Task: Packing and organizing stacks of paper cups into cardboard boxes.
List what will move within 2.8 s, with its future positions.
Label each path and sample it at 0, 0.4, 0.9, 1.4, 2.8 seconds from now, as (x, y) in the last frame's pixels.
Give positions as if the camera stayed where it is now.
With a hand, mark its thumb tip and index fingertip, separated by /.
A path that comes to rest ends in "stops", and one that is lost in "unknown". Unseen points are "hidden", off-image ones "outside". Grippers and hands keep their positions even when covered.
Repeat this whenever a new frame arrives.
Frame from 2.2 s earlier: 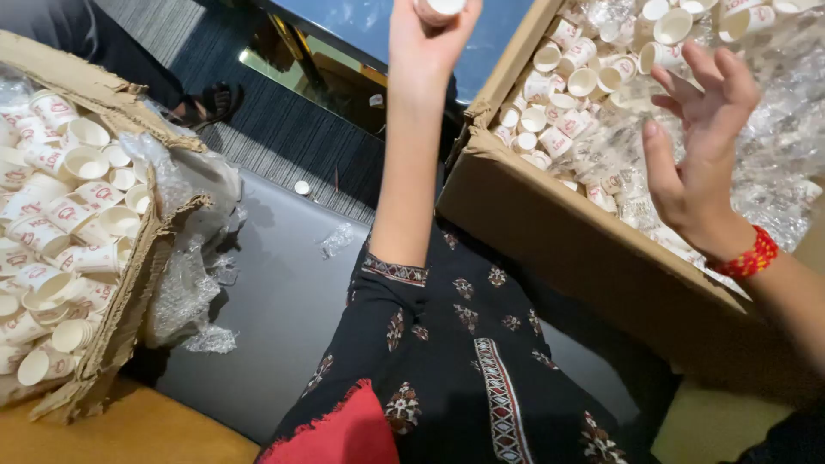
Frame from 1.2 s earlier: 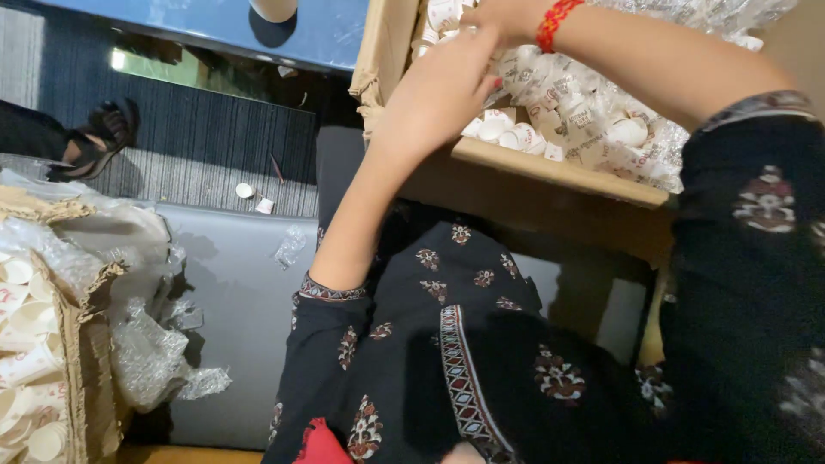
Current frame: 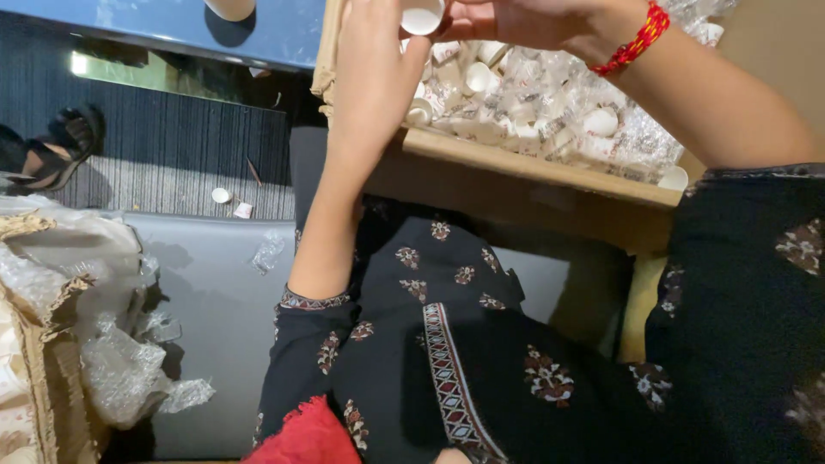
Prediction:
white paper cup: (420, 15) (365, 10) outside hidden hidden
left hand: (421, 32)/outside outside/(367, 2) outside outside (428, 71)/(411, 32)

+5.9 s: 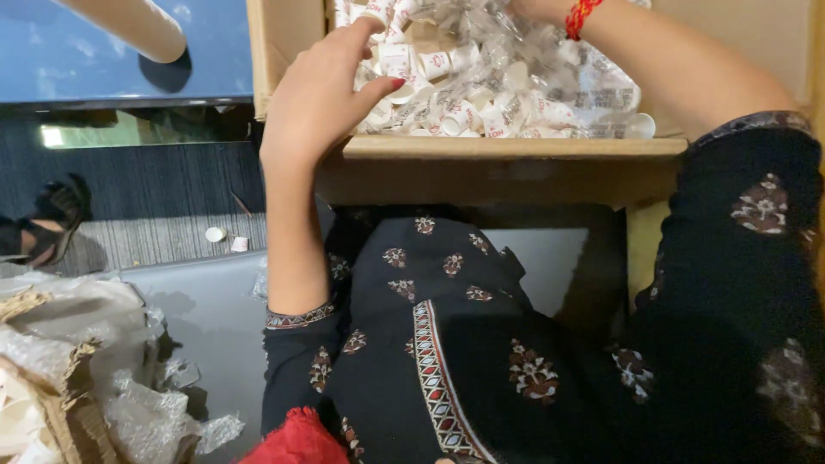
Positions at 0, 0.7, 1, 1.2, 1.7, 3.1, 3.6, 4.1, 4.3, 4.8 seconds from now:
tall stack of paper cups: (132, 23) (132, 23) (132, 23) (132, 23) (132, 23) (132, 23) (132, 23) (132, 23) (132, 23) (166, 42)
clear plastic sleeve: hidden hidden (226, 30) (192, 192) (205, 333) (294, 283) (116, 13) (46, 33) (81, 29) (170, 49)
left hand: (397, 78)/(378, 24) (415, 21)/outside (278, 54)/outside (178, 189)/(153, 186) (67, 285)/(84, 293) (68, 265)/(82, 243) outside outside/(21, 56) (36, 58)/(45, 67) (78, 77)/(55, 76)

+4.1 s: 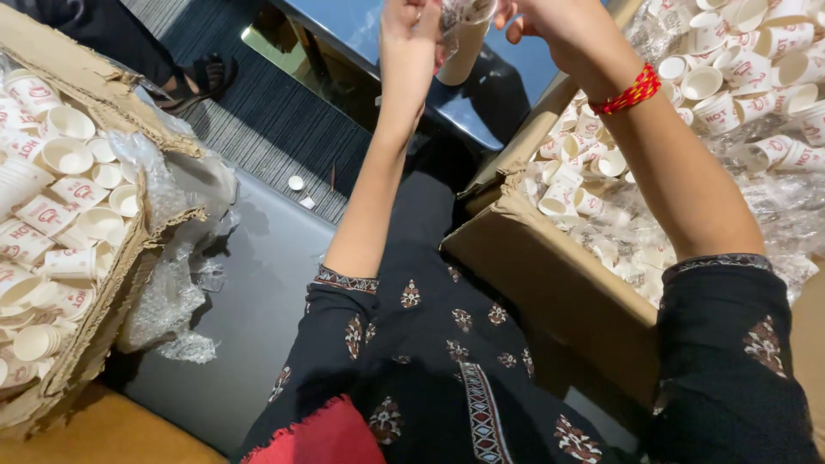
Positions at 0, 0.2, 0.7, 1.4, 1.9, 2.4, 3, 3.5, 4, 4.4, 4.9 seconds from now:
tall stack of paper cups: (464, 46) (464, 46) (493, 67) (523, 244) (658, 190) (715, 180) (705, 159) (688, 168) (695, 177) (714, 153) (688, 144)
clear plastic sleeve: (468, 15) (473, 25) (503, 73) (522, 214) (657, 178) (707, 174) (697, 152) (676, 156) (685, 174) (704, 154) (682, 145)
left hand: outside/(439, 13) (435, 18)/(430, 25) (451, 47)/(442, 36) (490, 65)/(492, 59) (679, 95)/(677, 33) (698, 155)/(713, 74) (692, 178)/(708, 72) (673, 165)/(689, 87) (679, 191)/(700, 139) (701, 156)/(687, 130) (678, 111)/(676, 85)
right hand: outside/(505, 3) (498, 26)/(498, 32) (492, 50)/(488, 30) (545, 157)/(515, 127) (728, 178)/(722, 160) (732, 151)/(741, 152) (799, 97)/(783, 97) (690, 126)/(719, 107) (681, 173)/(694, 173) (651, 210)/(711, 148) (637, 207)/(672, 160)

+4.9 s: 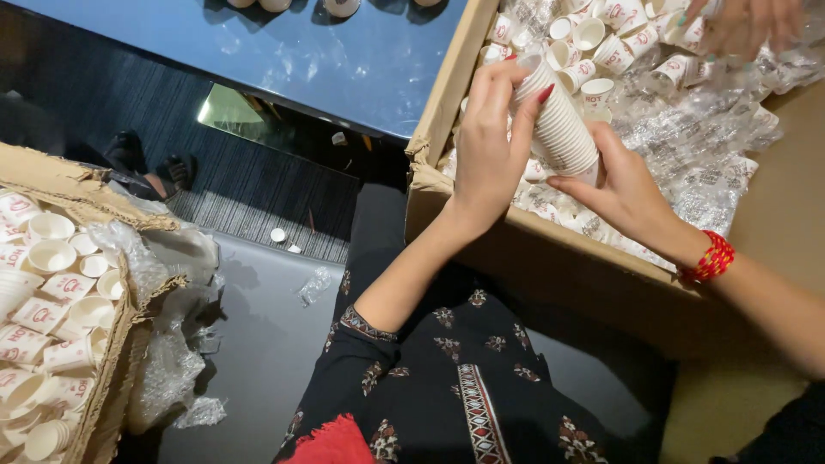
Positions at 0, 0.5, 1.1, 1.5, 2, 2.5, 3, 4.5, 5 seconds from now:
tall stack of paper cups: (557, 122) (578, 114) (353, 49) (318, 17) outside stops
clear plastic sleeve: (557, 122) (578, 114) (353, 49) (318, 17) outside stops
left hand: (539, 95)/(529, 73) (559, 125)/(541, 67) (374, 47)/(345, 24) (336, 28)/(291, 1) (499, 96)/(498, 62) (531, 185)/(540, 137) (534, 178)/(543, 134) (530, 177)/(531, 134) (528, 178)/(531, 132)
right hand: (553, 185)/(570, 131) (576, 163)/(595, 121) (615, 141)/(630, 100) (586, 158)/(597, 117) (550, 195)/(550, 166) (527, 230)/(521, 199) (493, 211)/(479, 193) (529, 203)/(512, 172) (530, 196)/(519, 177)

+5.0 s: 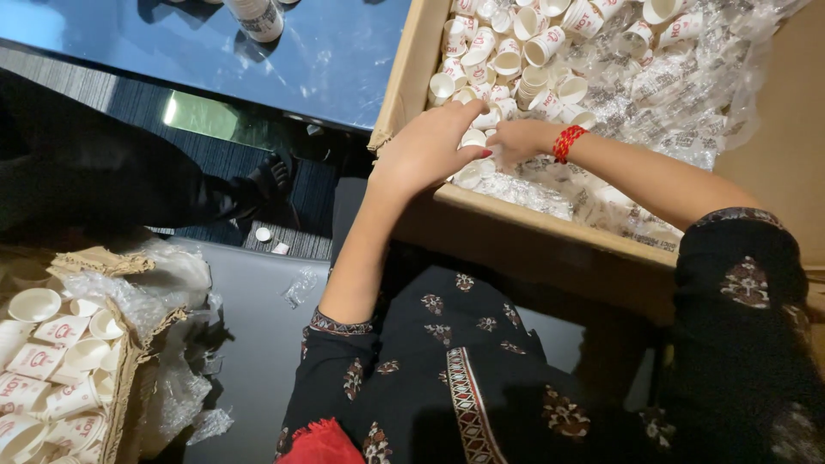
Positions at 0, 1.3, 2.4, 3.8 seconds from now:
short stack of paper cups: hidden hidden (471, 91) (462, 118)
left hand: (485, 153)/(482, 104) (483, 148)/(473, 114) (464, 136)/(443, 62) (465, 150)/(466, 89)
right hand: (501, 166)/(489, 148) (559, 116)/(540, 118) (506, 71)/(489, 69) (526, 67)/(514, 54)

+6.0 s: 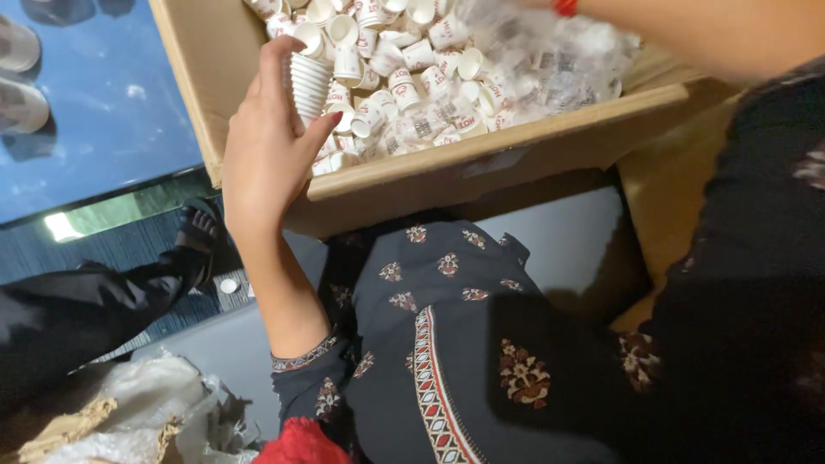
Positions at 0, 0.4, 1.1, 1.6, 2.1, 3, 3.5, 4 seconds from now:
short stack of paper cups: (307, 88) (312, 90) (331, 91) (345, 99) (340, 103) (330, 89) (334, 85) (333, 94)
white paper cup: hidden hidden hidden (399, 126) (372, 30) (343, 24) (347, 37) (396, 42)
left hand: (339, 117)/(294, 49) (339, 116)/(296, 51) (352, 123)/(317, 49) (361, 125)/(333, 56) (351, 134)/(322, 64) (354, 131)/(313, 37) (351, 127)/(298, 44) (350, 132)/(324, 48)

